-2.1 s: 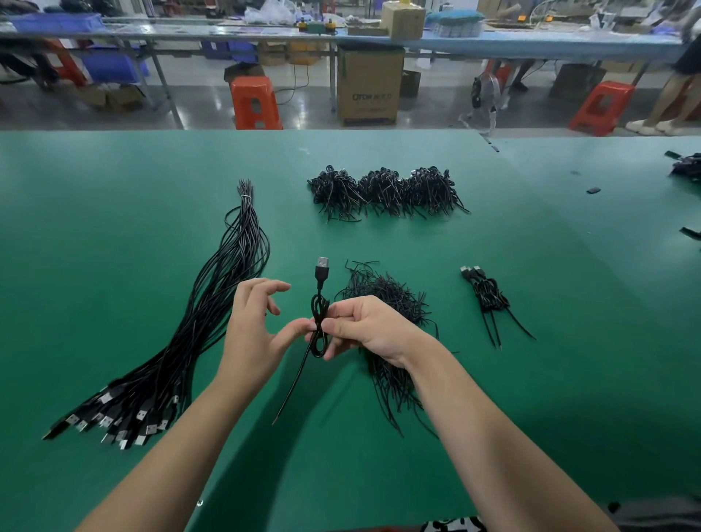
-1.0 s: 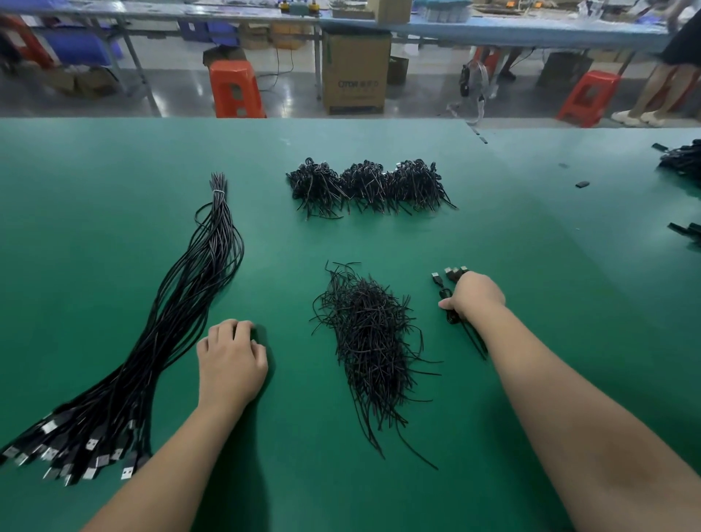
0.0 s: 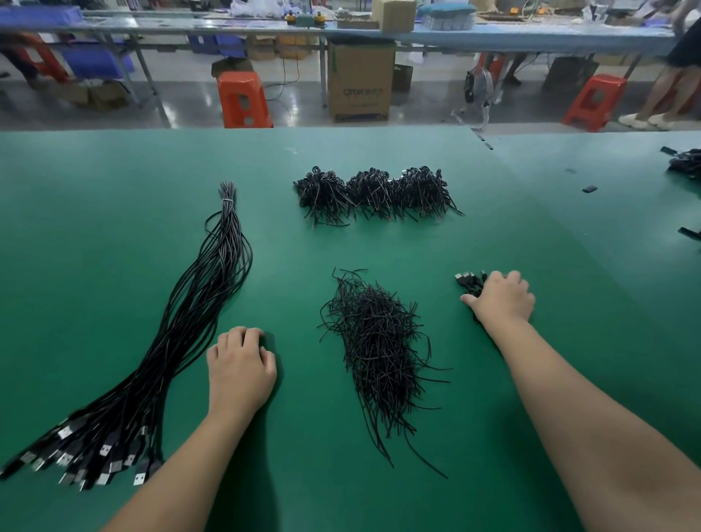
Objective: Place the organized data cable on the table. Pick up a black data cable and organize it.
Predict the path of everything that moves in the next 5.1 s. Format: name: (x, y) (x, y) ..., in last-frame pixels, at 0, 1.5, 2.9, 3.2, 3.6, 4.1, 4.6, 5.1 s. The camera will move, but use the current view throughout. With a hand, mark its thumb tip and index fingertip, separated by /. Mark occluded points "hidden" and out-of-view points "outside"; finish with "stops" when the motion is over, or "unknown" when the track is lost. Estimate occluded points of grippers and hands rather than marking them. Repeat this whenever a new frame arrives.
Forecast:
black USB data cable: (474, 290) (479, 309) stops
black USB data cable: hidden hidden (258, 337) (250, 312) (261, 319) (262, 352) (261, 377) (341, 359)
left hand: (260, 356)/(257, 342) (175, 340)/(164, 337) (254, 336)/(263, 330) (242, 311)/(253, 304) (282, 310)/(281, 302) (285, 333)/(269, 359) (265, 374)/(257, 402) (336, 298)/(337, 301)
right hand: (464, 295)/(496, 286) (305, 368)/(302, 361) (267, 333)/(268, 343) (269, 320)/(254, 316) (294, 270)/(285, 276) (357, 222)/(340, 233) (413, 192)/(391, 186) (316, 248)/(296, 255)

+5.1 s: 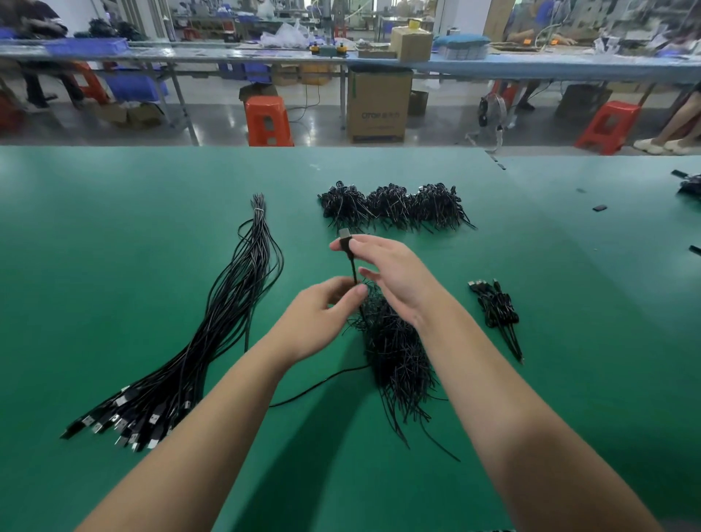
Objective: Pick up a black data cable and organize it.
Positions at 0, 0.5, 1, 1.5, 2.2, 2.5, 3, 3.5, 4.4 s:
black USB data cable: (367, 340) (368, 347) (361, 371) (335, 361) (336, 333) (306, 312) (314, 339) (292, 305) (295, 295)
left hand: (365, 287)/(364, 293) (340, 254)/(356, 269) (320, 255)/(353, 248) (276, 220)/(312, 220) (313, 277)/(336, 285) (280, 245)/(303, 246) (315, 337)/(309, 359) (280, 268)/(309, 272) (289, 271)/(306, 274)
right hand: (349, 244)/(332, 248) (356, 249)/(342, 259) (329, 273)/(325, 295) (314, 289)/(331, 320) (326, 280)/(331, 309) (309, 310)/(317, 339) (324, 316)/(328, 338) (313, 326)/(316, 353) (310, 314)/(312, 338)

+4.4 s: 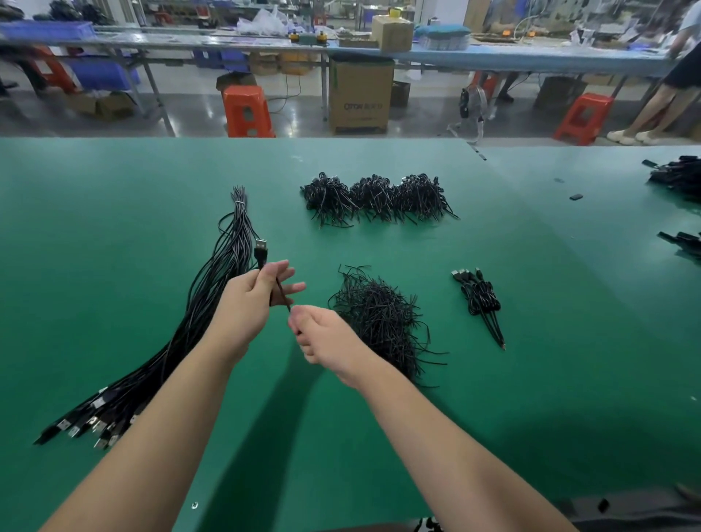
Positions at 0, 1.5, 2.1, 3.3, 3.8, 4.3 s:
black USB data cable: (278, 289) (301, 324) (299, 314) (279, 319) (281, 325) (283, 330)
left hand: (271, 264)/(289, 267) (305, 308)/(308, 336) (309, 303)/(298, 312) (291, 312)/(283, 327) (328, 282)/(332, 281) (326, 319)/(326, 320)
right hand: (294, 307)/(297, 331) (284, 347)/(307, 337) (310, 333)/(306, 317) (283, 334)/(283, 352) (297, 345)/(293, 360) (317, 353)/(294, 380)

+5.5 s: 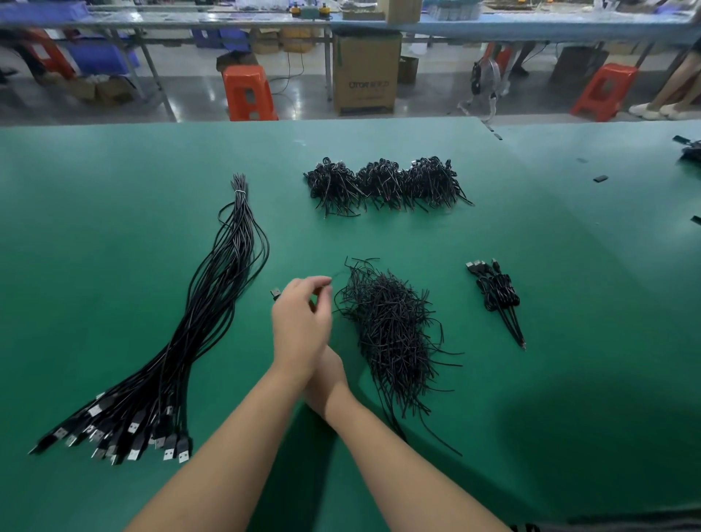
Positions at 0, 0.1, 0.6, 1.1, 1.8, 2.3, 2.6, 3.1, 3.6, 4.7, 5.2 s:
black USB data cable: (277, 296) (303, 329) (297, 332) (296, 334) (293, 349) (287, 354) (283, 356) hidden hidden (307, 328) (304, 321)
thin black twist tie: (336, 279) (306, 259) (289, 339) (295, 343) (298, 338) (289, 348) (285, 351) hidden hidden (302, 324) (290, 315)
left hand: (324, 286)/(329, 279) (288, 274)/(293, 269) (290, 338)/(295, 345) (287, 347)/(287, 349) (289, 333)/(296, 337) (283, 341)/(291, 346) (281, 346)/(288, 349) (294, 339)/(282, 351) (273, 345)/(275, 354) (296, 326)/(293, 324) (286, 317)/(285, 323)
right hand: (291, 357)/(287, 350) (301, 342)/(304, 358) (301, 340)/(292, 348) (300, 340)/(298, 357) (296, 345)/(294, 368) (283, 355)/(293, 370) (282, 356)/(292, 372) (280, 357)/(292, 373) (285, 361)/(294, 374) (301, 323)/(292, 330) (303, 328)/(297, 306)

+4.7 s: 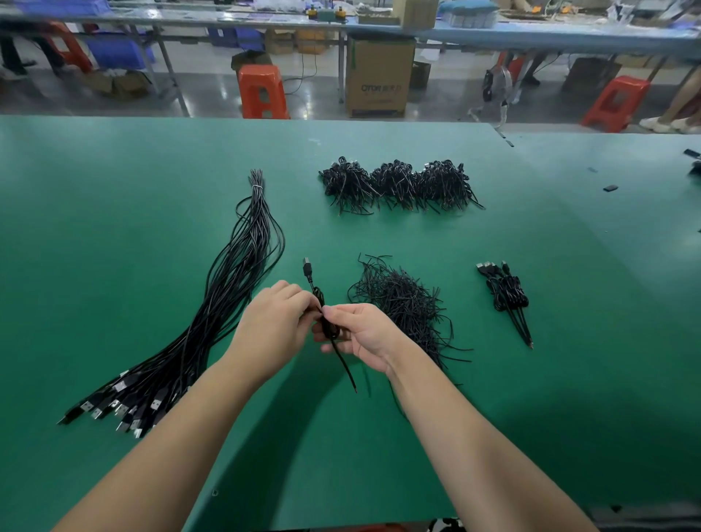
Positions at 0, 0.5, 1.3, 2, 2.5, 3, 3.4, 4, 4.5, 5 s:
black USB data cable: (325, 316) (323, 309) (331, 312) (335, 314) (330, 312) (323, 303) (331, 316) (339, 310) (349, 314) (449, 270)
thin black twist tie: (321, 313) (311, 302) (315, 301) (324, 305) (321, 304) (308, 295) (317, 299) (331, 304) (343, 313) hidden
left hand: (315, 314)/(313, 311) (306, 304)/(306, 310) (311, 301)/(313, 307) (316, 307)/(318, 310) (313, 303)/(315, 307) (308, 296)/(308, 305) (302, 309)/(313, 309) (322, 302)/(326, 305) (337, 308)/(320, 287) (291, 315)/(282, 302)
right hand: (320, 311)/(311, 317) (322, 316)/(316, 295) (326, 310)/(316, 300) (327, 297)/(326, 296) (323, 296)/(320, 311) (324, 310)/(316, 295) (325, 296)/(319, 318) (334, 297)/(324, 316) (341, 307)/(334, 315) (440, 266)/(443, 269)

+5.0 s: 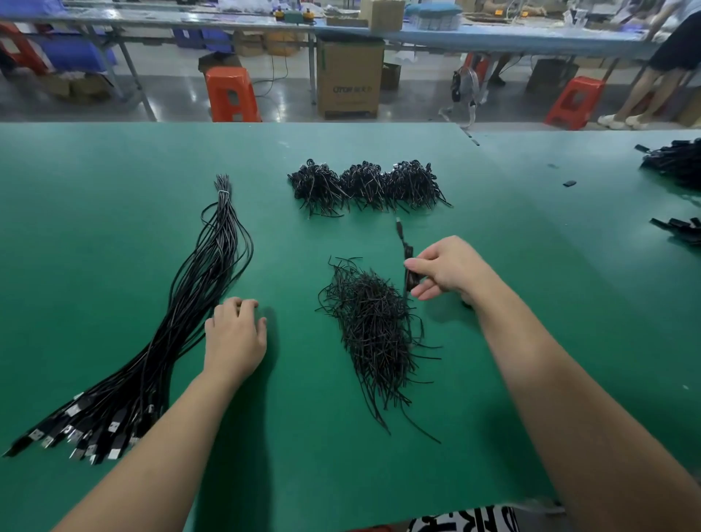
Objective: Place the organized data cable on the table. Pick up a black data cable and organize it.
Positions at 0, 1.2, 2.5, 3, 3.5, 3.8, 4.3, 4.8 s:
black USB data cable: (411, 271) (458, 279) (467, 289) stops
black USB data cable: hidden hidden hidden hidden (192, 317) (225, 312) (237, 315) (253, 299)
left hand: (260, 323)/(250, 310) (255, 334)/(250, 323) (251, 324)/(251, 319) (150, 337)/(144, 352) (194, 304)/(189, 312) (230, 306)/(225, 309) (249, 308)/(246, 316) (251, 291)/(245, 277)
right hand: (405, 266)/(410, 268) (451, 289)/(475, 278) (301, 338)/(299, 338) (304, 338)/(299, 340) (303, 337)/(300, 340) (294, 343)/(294, 338) (292, 332)/(268, 311) (282, 289)/(269, 295)

